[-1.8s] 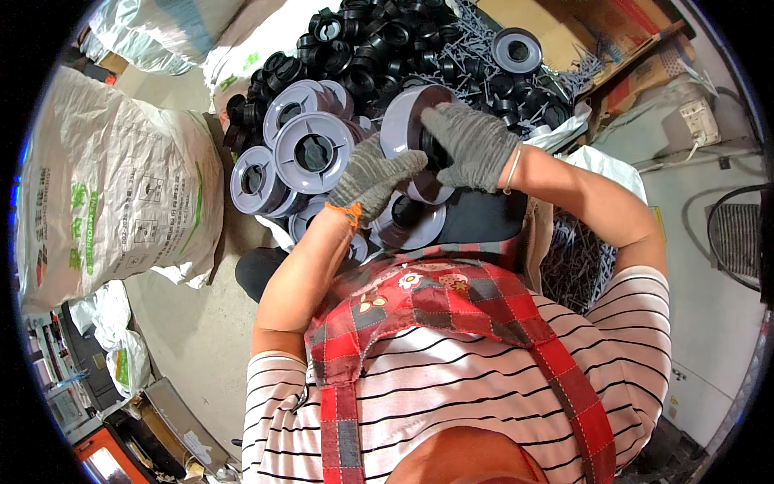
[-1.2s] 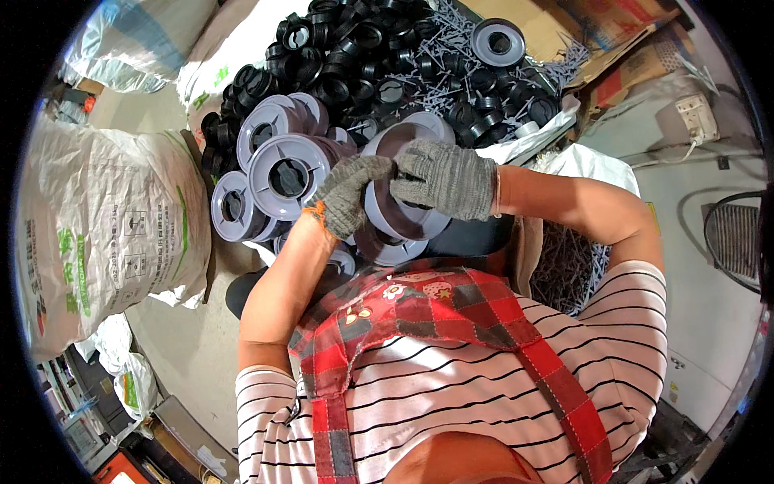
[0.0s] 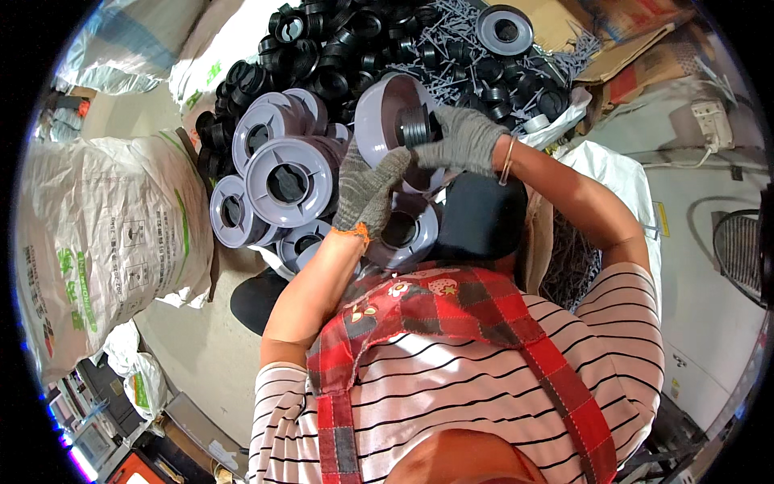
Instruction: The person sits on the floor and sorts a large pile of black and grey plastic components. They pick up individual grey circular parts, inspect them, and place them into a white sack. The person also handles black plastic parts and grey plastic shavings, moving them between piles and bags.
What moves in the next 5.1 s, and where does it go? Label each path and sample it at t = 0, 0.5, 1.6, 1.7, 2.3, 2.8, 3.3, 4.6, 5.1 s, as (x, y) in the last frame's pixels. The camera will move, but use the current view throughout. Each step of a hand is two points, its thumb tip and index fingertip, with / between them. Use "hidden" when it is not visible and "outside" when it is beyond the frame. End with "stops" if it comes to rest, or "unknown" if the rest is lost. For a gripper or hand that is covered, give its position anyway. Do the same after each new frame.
grey plastic ring: (397, 127) (404, 132) (404, 130) (408, 132) (410, 138) (405, 108) (400, 134) (395, 100) (395, 100)
black threaded cap: (417, 127) (418, 138) (420, 130) (424, 130) (427, 136) (410, 138) (396, 140) hidden hidden
grey plastic ring: (504, 30) (504, 30) (504, 30) (504, 30) (504, 30) (504, 30) (509, 30) (381, 104) (390, 120)
black threaded cap: hidden hidden hidden hidden hidden hidden hidden (458, 114) (450, 86)
left hand: (401, 151)/(391, 128) (395, 147)/(397, 125) (412, 157)/(401, 130) (411, 156)/(401, 130) (408, 156)/(403, 135) (434, 162)/(398, 106) (420, 182)/(410, 139) (375, 104)/(377, 106) (400, 133)/(399, 122)
right hand: (414, 162)/(418, 132) (426, 164)/(408, 106) (415, 165)/(428, 120) (418, 161)/(426, 111) (422, 166)/(418, 124) (445, 102)/(450, 87) (504, 61)/(510, 41) (461, 102)/(468, 84) (468, 82)/(470, 67)

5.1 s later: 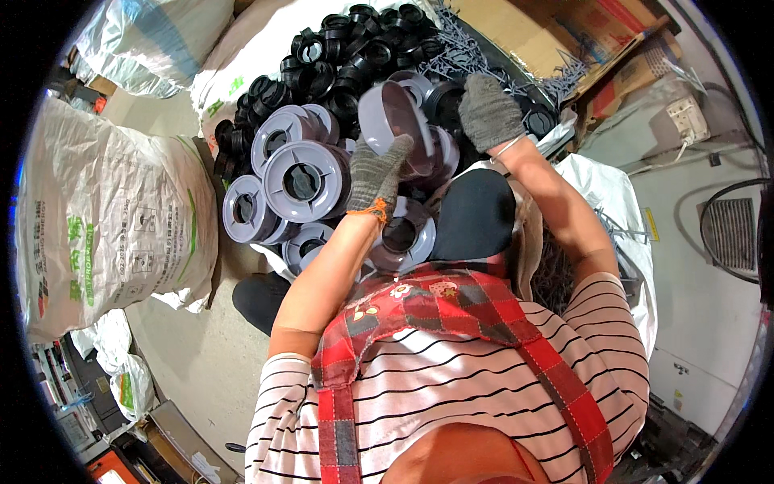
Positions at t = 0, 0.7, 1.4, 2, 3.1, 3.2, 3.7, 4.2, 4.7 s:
grey plastic ring: (395, 127) (404, 135) (398, 129) (404, 139) (413, 167) stops
black threaded cap: (447, 105) (434, 134) (412, 128) (419, 140) (415, 171) (415, 169) (415, 169) (415, 169) hidden
grey plastic ring: (412, 88) (412, 88) (412, 88) (412, 88) (412, 88) (412, 88) (403, 96) (380, 107) (374, 162)
black threaded cap: hidden hidden hidden hidden hidden hidden (476, 85) (392, 106) (386, 182)
left hand: (404, 139)/(403, 131) (416, 142)/(413, 135) (391, 147)/(391, 154) (407, 167)/(399, 147) (422, 154)/(417, 116) (411, 98)/(404, 86) (398, 88)/(393, 92) (359, 110)/(365, 113) (367, 181)/(374, 168)
right hand: (462, 99)/(464, 87) (450, 137)/(427, 105) (418, 152)/(412, 100) (414, 163)/(424, 114) (475, 104)/(481, 94) (489, 102)/(488, 91) (485, 77)/(491, 76) (396, 132)/(392, 76) (396, 195)/(359, 154)

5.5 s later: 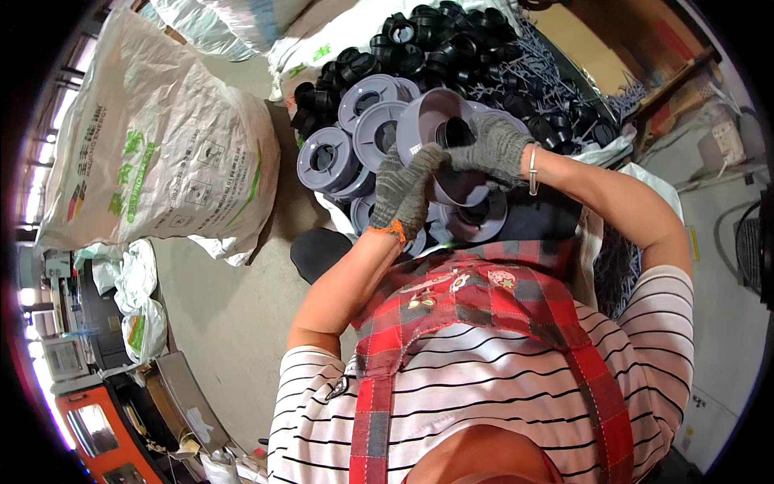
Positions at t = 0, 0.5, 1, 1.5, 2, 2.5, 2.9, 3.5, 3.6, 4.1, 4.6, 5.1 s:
grey plastic ring: (441, 145) (424, 149) (296, 155) hidden hidden hidden hidden hidden hidden hidden hidden hidden
black threaded cap: (455, 136) (455, 152) hidden hidden hidden hidden hidden hidden hidden hidden hidden hidden
white woven sack: (163, 151) (163, 151) (163, 151) (166, 158) (182, 150) (183, 161) (225, 137) (189, 159) (186, 169) (189, 177) stops
stack of grey rings: (380, 133) (380, 133) (388, 144) (399, 153) (395, 151) (388, 61) outside hidden hidden hidden hidden hidden
bunch of grey rings: (351, 131) (351, 131) (351, 131) (351, 131) (351, 131) (351, 131) (351, 131) (351, 131) (351, 131) (351, 131) (365, 138) (368, 134)
left hand: (435, 151)/(429, 135) (449, 193)/(419, 152) (339, 183)/(295, 153) unknown
right hand: (443, 164)/(455, 147) (445, 154)/(442, 166) (401, 146)/(409, 95) (418, 148)/(428, 115) (431, 141)/(425, 130) (457, 58)/(447, 31) outside outside outside (418, 69)/(425, 47) (385, 83)/(402, 71) (395, 72)/(396, 81)

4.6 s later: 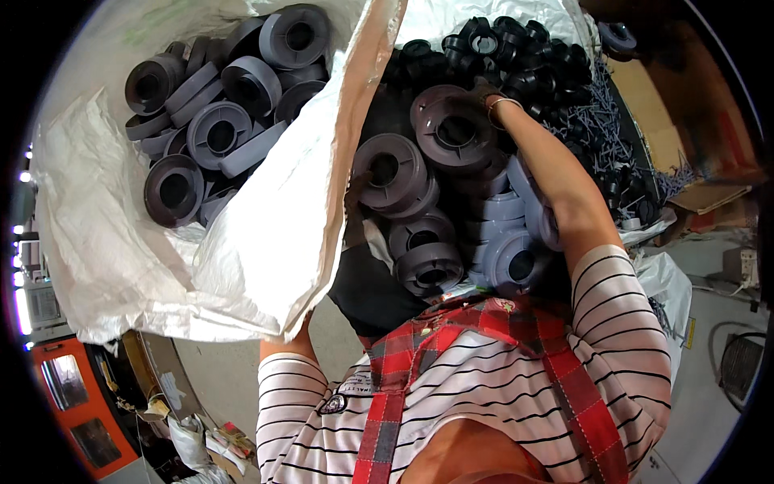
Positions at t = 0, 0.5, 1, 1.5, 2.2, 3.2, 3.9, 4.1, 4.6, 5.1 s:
bunch of grey rings: (423, 151) (421, 146) (423, 146) (429, 137) outside hidden hidden hidden hidden hidden
bunch of grey rings: (502, 200) (502, 200) (502, 200) (502, 200) (502, 200) (512, 187) (499, 161) (497, 154) (658, 75) hidden
left hand: (304, 250)/(302, 244) (311, 235)/(311, 228) (319, 207)/(324, 198) (353, 149)/(365, 135) unknown
right hand: (457, 93)/(475, 83) (473, 85)/(467, 93) (480, 82)/(465, 89) (474, 91)/(464, 103) unknown

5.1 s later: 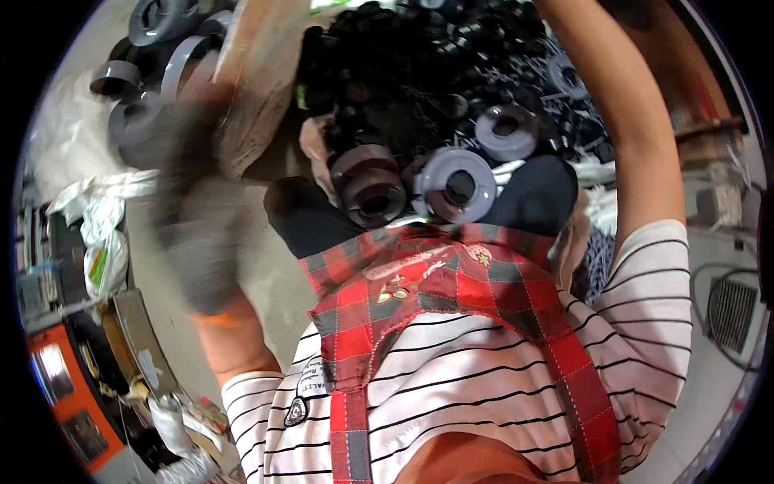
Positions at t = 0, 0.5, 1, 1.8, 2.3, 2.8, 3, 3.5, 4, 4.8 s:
bunch of grey rings: (460, 181) (453, 187) (453, 167) (465, 155) hidden hidden hidden hidden hidden hidden
stack of grey rings: (368, 185) (368, 185) (368, 185) (368, 185) (368, 185) (368, 185) (364, 200) (370, 48) hidden hidden
grey plastic ring: (566, 73) (566, 73) (566, 73) (566, 73) (566, 73) (566, 73) (566, 73) (566, 73) (566, 73) (550, 79)
left hand: (252, 167)/(219, 85) (405, 188)/(420, 196) (431, 152)/(454, 157) (416, 152)/(443, 152) unknown
right hand: outside (503, 135)/(512, 136) (482, 141)/(477, 153) (523, 143)/(512, 139) unknown

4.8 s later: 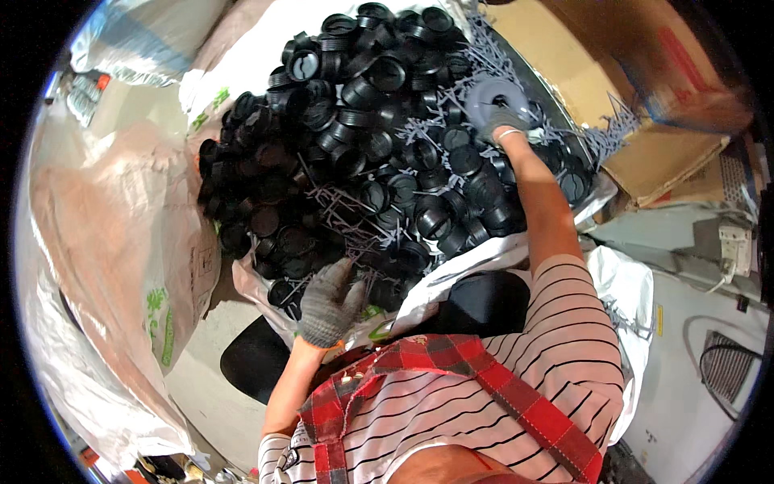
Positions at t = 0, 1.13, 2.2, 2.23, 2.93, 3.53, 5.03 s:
grey plastic ring: (497, 103) (337, 263) (351, 256) (351, 257) (347, 257) (294, 235) (311, 242)
handful of grey plastic shavings: (466, 94) (476, 92) (474, 100) (474, 100) (469, 106) (450, 152) (437, 150)
left hand: (361, 287)/(349, 263) (337, 292)/(326, 265) (346, 294)/(337, 267) (346, 296)/(338, 268) (344, 296)/(339, 265) (300, 248)/(288, 234) (297, 269)/(290, 258)
right hand: (482, 134)/(494, 112) (489, 103)/(493, 94) (465, 54)/(475, 57) (462, 54)/(473, 57) (481, 90)/(487, 92) (449, 174)/(452, 158) (497, 97)/(498, 90)

